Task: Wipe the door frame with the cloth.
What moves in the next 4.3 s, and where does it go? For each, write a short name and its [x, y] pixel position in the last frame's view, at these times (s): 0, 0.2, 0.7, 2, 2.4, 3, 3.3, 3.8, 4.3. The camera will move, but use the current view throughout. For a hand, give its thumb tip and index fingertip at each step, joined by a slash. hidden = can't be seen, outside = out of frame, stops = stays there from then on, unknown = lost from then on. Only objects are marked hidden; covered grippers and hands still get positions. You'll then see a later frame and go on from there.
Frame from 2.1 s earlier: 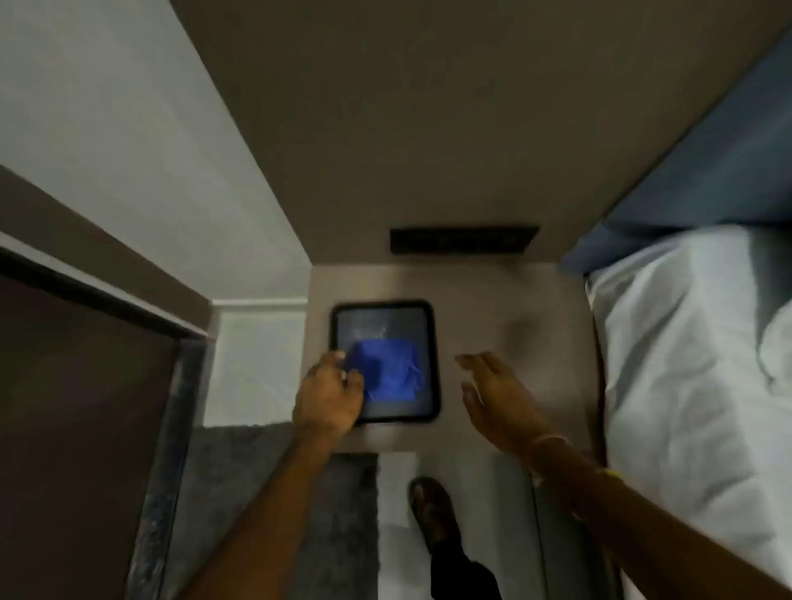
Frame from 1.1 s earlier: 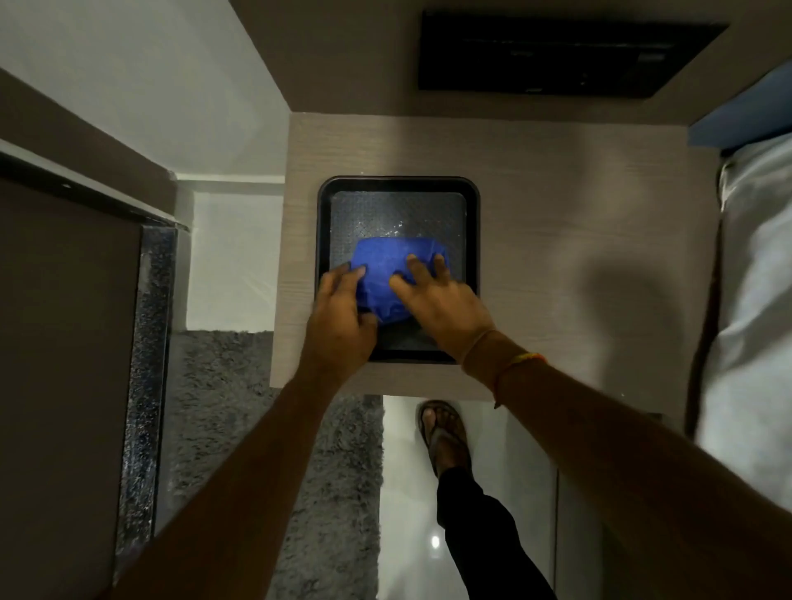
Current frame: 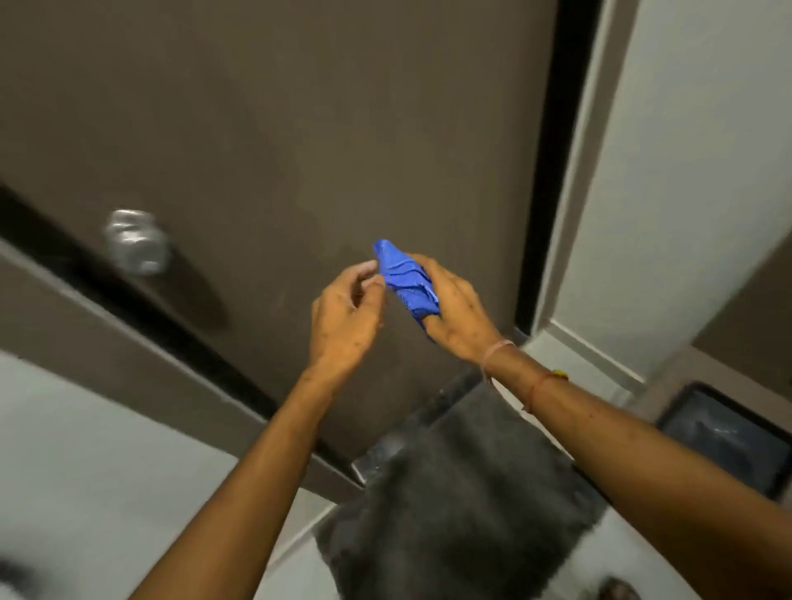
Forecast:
blue cloth: [407, 281] [220, 203] outside outside outside hidden hidden hidden hidden
left hand: [377, 278]/[382, 262] [98, 248]/[103, 207] unknown
right hand: [430, 310]/[408, 256] [269, 244]/[222, 166] outside unknown

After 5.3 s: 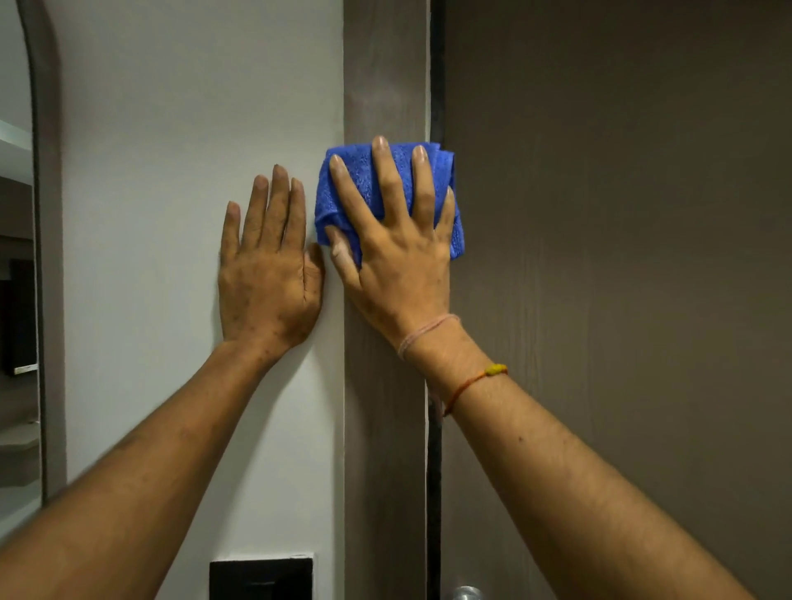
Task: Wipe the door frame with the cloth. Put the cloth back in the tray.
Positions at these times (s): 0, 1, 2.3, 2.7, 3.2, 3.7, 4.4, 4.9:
blue cloth: [389, 200] [389, 299] [390, 305] [390, 239] [391, 229] [391, 294] outside hidden
left hand: [314, 243]/[292, 180] [311, 249]/[290, 185] [308, 251]/[291, 186] [313, 249]/[291, 186] [310, 249]/[292, 187] [307, 257]/[291, 193] outside unknown
right hand: [329, 229]/[344, 161] [335, 329]/[345, 263] [340, 334]/[351, 263] [337, 269]/[353, 201] [339, 258]/[356, 187] [345, 325]/[358, 257] unknown

